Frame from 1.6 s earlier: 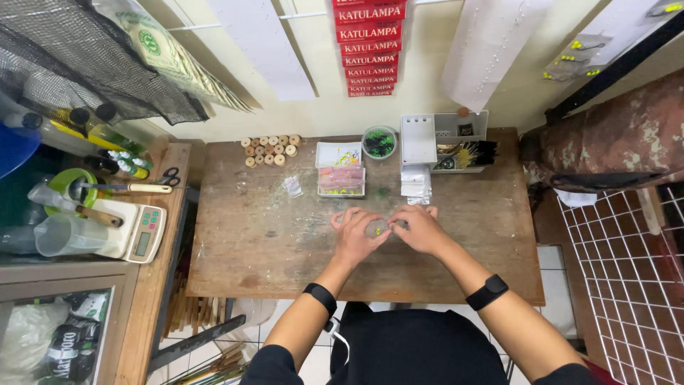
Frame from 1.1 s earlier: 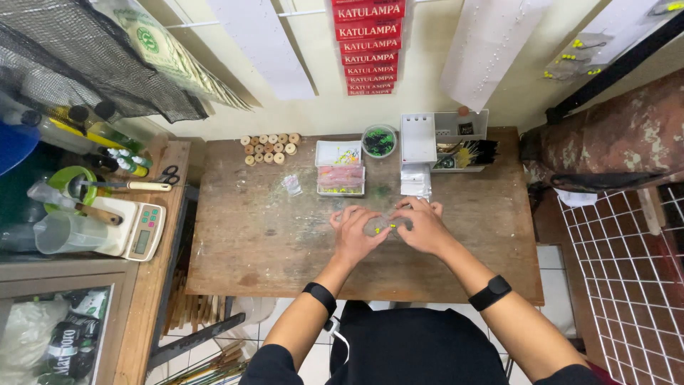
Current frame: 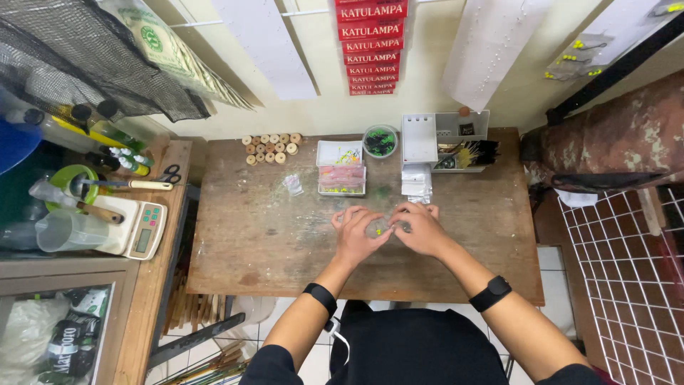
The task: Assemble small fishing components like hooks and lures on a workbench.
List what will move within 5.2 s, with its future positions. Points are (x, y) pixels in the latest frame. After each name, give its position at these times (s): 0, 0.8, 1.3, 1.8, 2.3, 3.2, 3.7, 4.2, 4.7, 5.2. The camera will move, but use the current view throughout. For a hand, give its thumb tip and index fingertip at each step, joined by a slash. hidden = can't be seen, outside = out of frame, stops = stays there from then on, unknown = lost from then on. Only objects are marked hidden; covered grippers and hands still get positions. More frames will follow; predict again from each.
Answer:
fishing line rig with yellow beads: (379, 230) (386, 228) (395, 221) (397, 221) (397, 221) (397, 221) (397, 221) (395, 227) (400, 221) (394, 224)
small shiny plastic bag: hidden hidden (390, 232) (389, 234) (392, 234) (384, 239) (378, 245) (379, 249) stops
left hand: (389, 231)/(380, 218) (390, 234)/(383, 225) (376, 231)/(374, 219) (379, 241)/(377, 232) (387, 236)/(383, 231) (381, 261)/(386, 250) (372, 265)/(376, 257) (397, 242)/(393, 224) (379, 238)/(379, 230) (391, 233)/(391, 225)
right hand: (396, 231)/(392, 227) (398, 228)/(394, 221) (401, 228)/(400, 219) (423, 236)/(426, 220) (412, 246)/(414, 234) (414, 233)/(414, 223) (415, 230)/(411, 223) (402, 236)/(400, 231) (412, 224)/(413, 219) (399, 228)/(400, 221)

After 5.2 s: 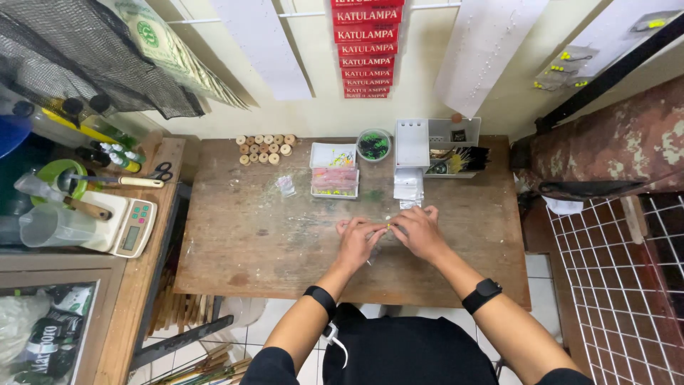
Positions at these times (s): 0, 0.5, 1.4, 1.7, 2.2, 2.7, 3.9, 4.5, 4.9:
fishing line rig with yellow beads: (387, 226) (388, 224) (389, 228) (387, 232) (389, 229) (390, 236) (382, 238) (377, 235) (374, 230)
left hand: (383, 235)/(384, 227) (375, 230)/(372, 228) (384, 236)/(383, 232) (384, 238)/(383, 235) (380, 242)/(375, 226) (378, 256)/(368, 240) (388, 248)/(380, 235) (385, 241)/(375, 228) (382, 236)/(371, 221)
right hand: (392, 230)/(393, 224) (406, 222)/(406, 217) (393, 235)/(394, 230) (392, 237)/(390, 231) (391, 238)/(392, 235) (392, 249)/(393, 245) (396, 238)/(395, 235) (393, 234)/(389, 229) (391, 224)/(390, 219)

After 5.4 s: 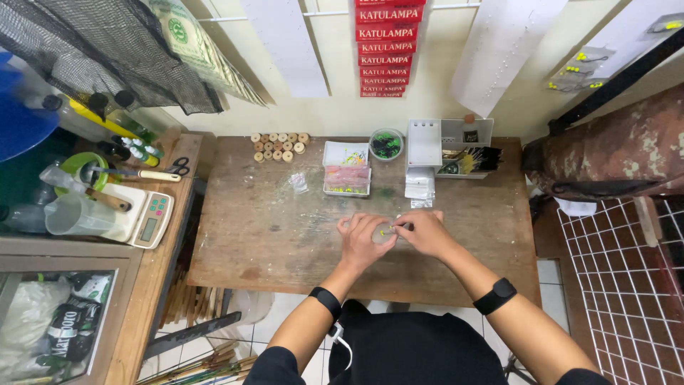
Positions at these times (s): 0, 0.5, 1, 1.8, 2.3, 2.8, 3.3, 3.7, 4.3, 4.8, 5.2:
left hand: (393, 235)/(386, 223) (390, 232)/(379, 218) (391, 231)/(381, 219) (396, 236)/(387, 221) (395, 236)/(386, 221) (397, 237)/(389, 225) (397, 238)/(388, 223) (399, 238)/(392, 225) (396, 232)/(386, 215) (382, 227)/(380, 223) (382, 227)/(378, 225)

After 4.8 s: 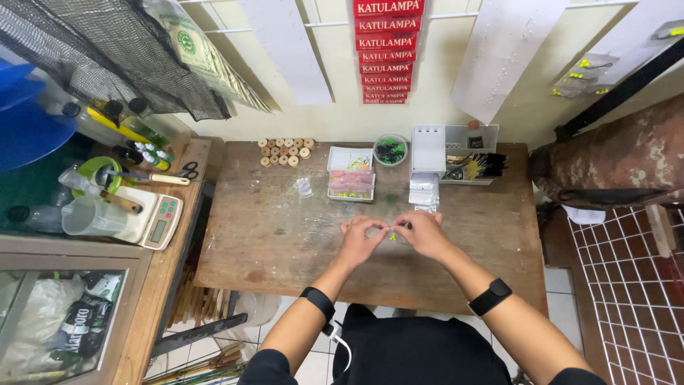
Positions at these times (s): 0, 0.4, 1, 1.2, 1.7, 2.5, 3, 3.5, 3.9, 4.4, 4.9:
small clear zip bag: hidden hidden hidden hidden hidden (295, 187) (289, 189) (323, 202) (361, 204) (400, 214) (407, 220)
left hand: (386, 232)/(384, 229) (386, 233)/(382, 230) (356, 227)/(356, 208) (343, 227)/(353, 205) (334, 225)/(349, 205) (282, 228)/(284, 205) (287, 222)/(287, 209) (318, 202)/(316, 193) (355, 211)/(355, 197) (393, 216)/(393, 212) (400, 224)/(399, 221)
right hand: (395, 230)/(396, 228) (392, 232)/(395, 231) (372, 211)/(375, 206) (368, 200)/(370, 197) (362, 198)/(363, 194) (300, 201)/(298, 195) (293, 189)/(296, 184) (330, 201)/(330, 199) (369, 213)/(373, 205) (406, 216)/(405, 213) (413, 221)/(414, 209)

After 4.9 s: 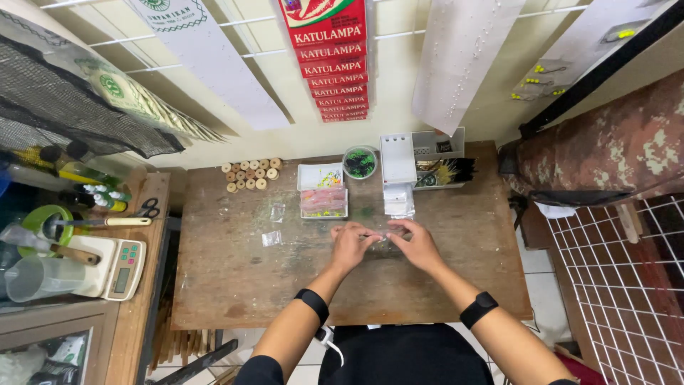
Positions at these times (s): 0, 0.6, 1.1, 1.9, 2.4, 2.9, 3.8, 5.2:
small clear zip bag: (384, 235) (385, 240) (380, 245) (364, 251) (361, 258) (361, 263) hidden (361, 252)
left hand: (378, 239)/(376, 236) (382, 246)/(383, 241) (375, 248)/(376, 244) (371, 255)/(367, 253) (373, 272)/(375, 248) (372, 277)/(369, 263) (361, 268)/(354, 249) (370, 261)/(361, 244)
right hand: (390, 236)/(390, 223) (391, 242)/(390, 234) (383, 249)/(383, 240) (382, 258)/(378, 252) (381, 263)/(376, 261) (387, 267)/(377, 265) (377, 246)/(378, 243) (373, 249)/(372, 244)

